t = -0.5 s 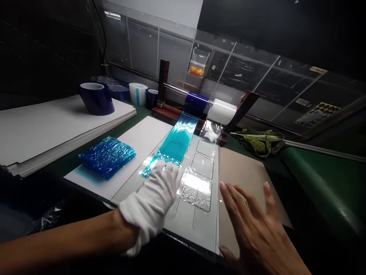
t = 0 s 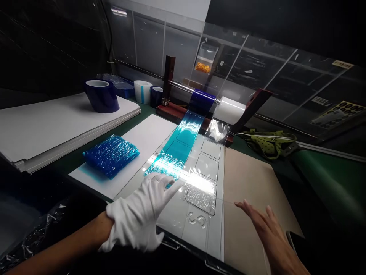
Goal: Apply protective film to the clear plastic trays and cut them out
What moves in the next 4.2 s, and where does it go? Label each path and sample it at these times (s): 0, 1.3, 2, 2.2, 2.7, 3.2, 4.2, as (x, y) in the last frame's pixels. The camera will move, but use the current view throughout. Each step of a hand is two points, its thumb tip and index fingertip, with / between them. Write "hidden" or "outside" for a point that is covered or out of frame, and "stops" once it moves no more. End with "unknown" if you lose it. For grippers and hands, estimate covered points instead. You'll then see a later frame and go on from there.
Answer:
clear plastic tray: (169, 210) (169, 211) (171, 257) (173, 265) outside outside (190, 244)
clear plastic tray: (222, 233) (240, 178) stops
clear curly plastic sprue: (196, 221) (229, 167) stops
slim utility knife: hidden (256, 221) (214, 269) outside outside outside (258, 251)
left hand: (161, 236)/(182, 182) (188, 222)/(191, 197) (182, 266)/(186, 231) unknown
right hand: (236, 253)/(245, 203) (261, 220)/(254, 218) outside/(214, 255) outside outside outside (230, 245)/(246, 208)

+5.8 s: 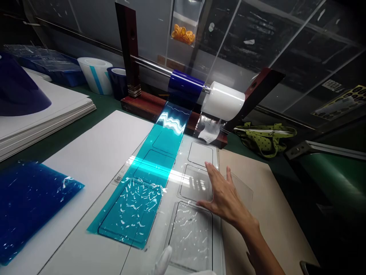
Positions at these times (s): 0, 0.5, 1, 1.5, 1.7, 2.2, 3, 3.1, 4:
clear plastic tray: (241, 192) (247, 190) (236, 270) outside outside outside outside outside outside
clear curly plastic sprue: hidden (226, 179) outside hidden hidden hidden hidden hidden hidden
right hand: (199, 199)/(206, 163) (231, 174)/(226, 174) outside unknown

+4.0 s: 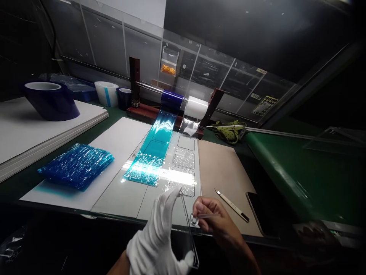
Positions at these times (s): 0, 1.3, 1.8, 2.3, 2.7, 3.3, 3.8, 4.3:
clear plastic tray: (180, 229) hidden hidden hidden (172, 244) (177, 254) (188, 256) (193, 233)
slim utility knife: (232, 205) (232, 205) (232, 205) (234, 203) (201, 238) (194, 253) (203, 260) (231, 202)

